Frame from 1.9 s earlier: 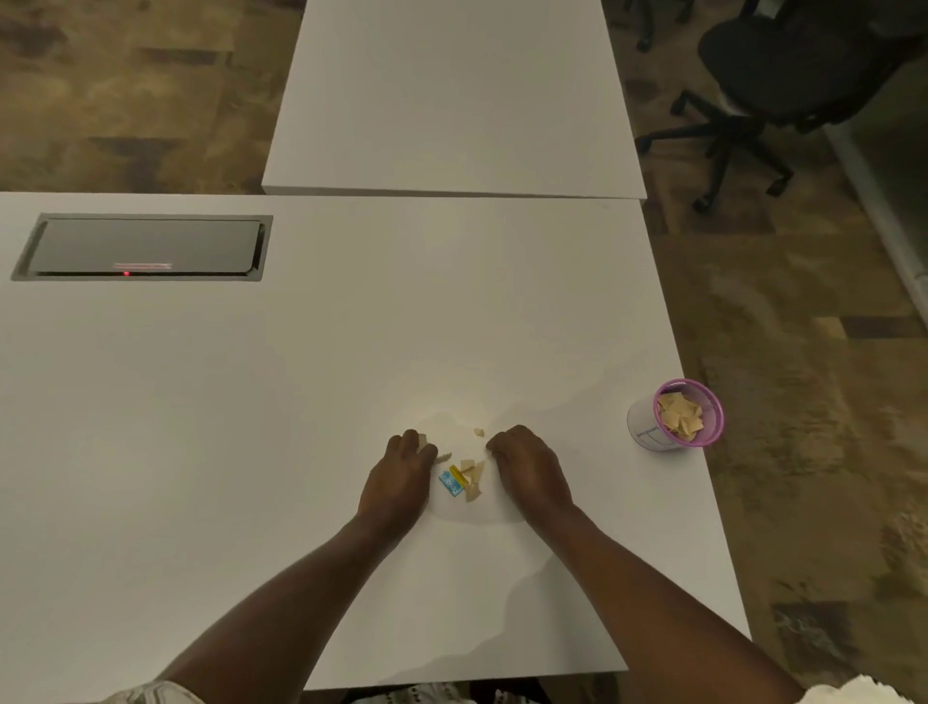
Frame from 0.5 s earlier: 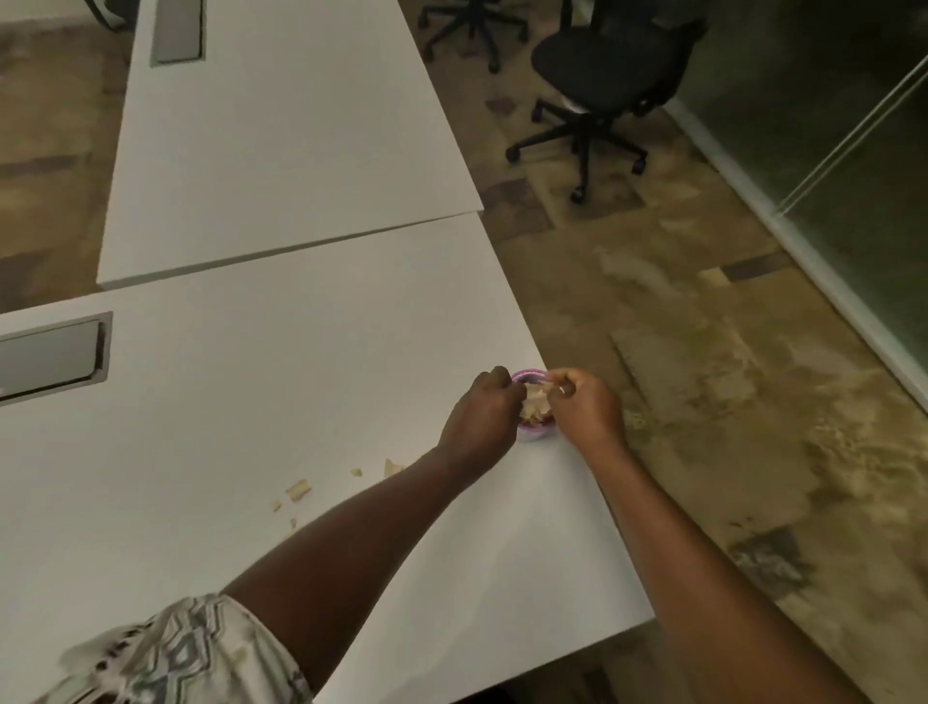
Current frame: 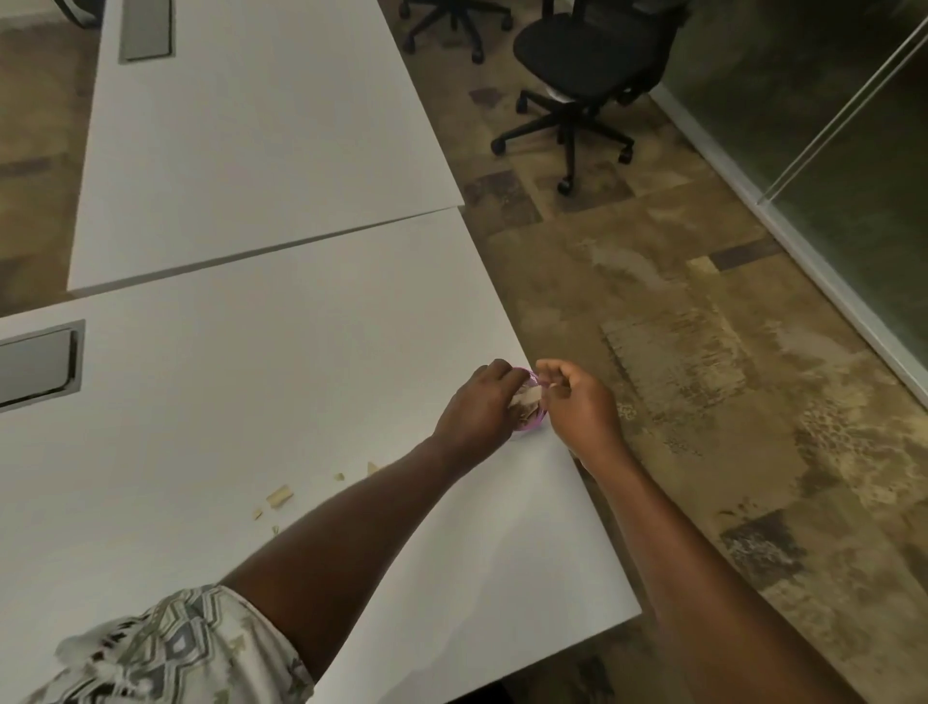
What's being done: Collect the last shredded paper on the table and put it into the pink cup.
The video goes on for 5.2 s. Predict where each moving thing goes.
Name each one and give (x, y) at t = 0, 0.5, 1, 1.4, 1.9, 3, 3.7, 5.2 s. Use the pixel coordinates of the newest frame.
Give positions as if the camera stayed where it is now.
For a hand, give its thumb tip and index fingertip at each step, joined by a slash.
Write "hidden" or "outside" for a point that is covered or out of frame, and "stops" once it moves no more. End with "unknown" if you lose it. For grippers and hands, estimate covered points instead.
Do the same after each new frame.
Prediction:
bunch of brown paper scraps: (531, 396) (506, 401) (506, 401) (506, 401) (506, 401) (506, 401) hidden hidden
bunch of brown paper scraps: (342, 524) (342, 524) (342, 524) (342, 524) (338, 500) (369, 485) (513, 392) (513, 392)
left hand: (519, 407)/(528, 378) (467, 428)/(465, 393) (301, 563)/(265, 516) (278, 574)/(245, 512) (266, 547)/(292, 501) (267, 515)/(278, 515) (462, 401)/(470, 401) (415, 475)/(414, 455)
right hand: (553, 388)/(540, 364) (521, 397)/(510, 382) (409, 506)/(407, 480) (354, 500)/(351, 456) (333, 533)/(319, 504) (357, 483)/(358, 473) (514, 390)/(519, 380) (473, 448)/(492, 395)

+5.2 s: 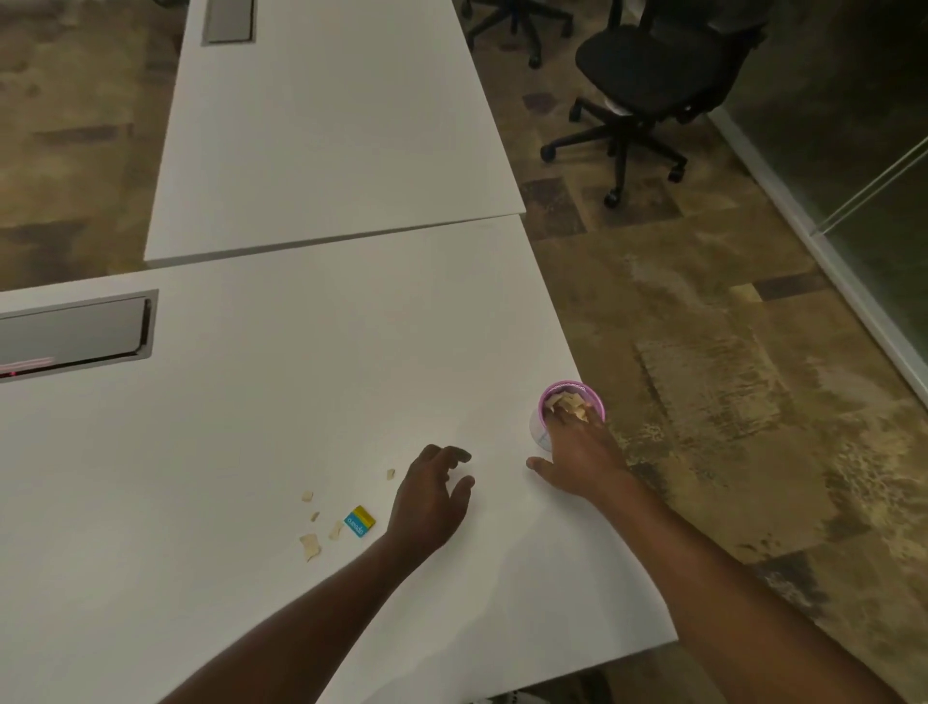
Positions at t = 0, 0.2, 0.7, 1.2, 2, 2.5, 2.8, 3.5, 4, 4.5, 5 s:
blue and yellow paper scrap: (360, 521) (360, 521) (361, 525) (337, 521) hidden hidden hidden hidden hidden hidden hidden
small brown paper bits: (310, 544) (310, 544) hidden hidden (277, 531) (276, 540) (275, 536) (271, 531) (329, 515) (504, 417) (567, 401)
small brown paper strip: (336, 530) (336, 530) (336, 530) (336, 530) (336, 530) (238, 557) (246, 552) (265, 539) (352, 514) (543, 416) hidden
left hand: (470, 477)/(469, 457) (452, 487)/(452, 467) (364, 538)/(359, 507) (338, 526)/(340, 508) (315, 549)/(306, 480) (305, 545)/(306, 505) (299, 531)/(303, 506) (297, 522)/(293, 529) (348, 505)/(343, 514) (511, 414)/(507, 422) (565, 408)/(557, 392)
right hand: (525, 457)/(547, 406) (530, 447)/(549, 414) (432, 480)/(429, 452) (410, 525)/(387, 478) (378, 536)/(363, 493) (346, 534)/(332, 525) (318, 548)/(312, 538) (358, 513)/(349, 517) (410, 492)/(404, 491) (553, 410)/(545, 409) (600, 402)/(588, 390)

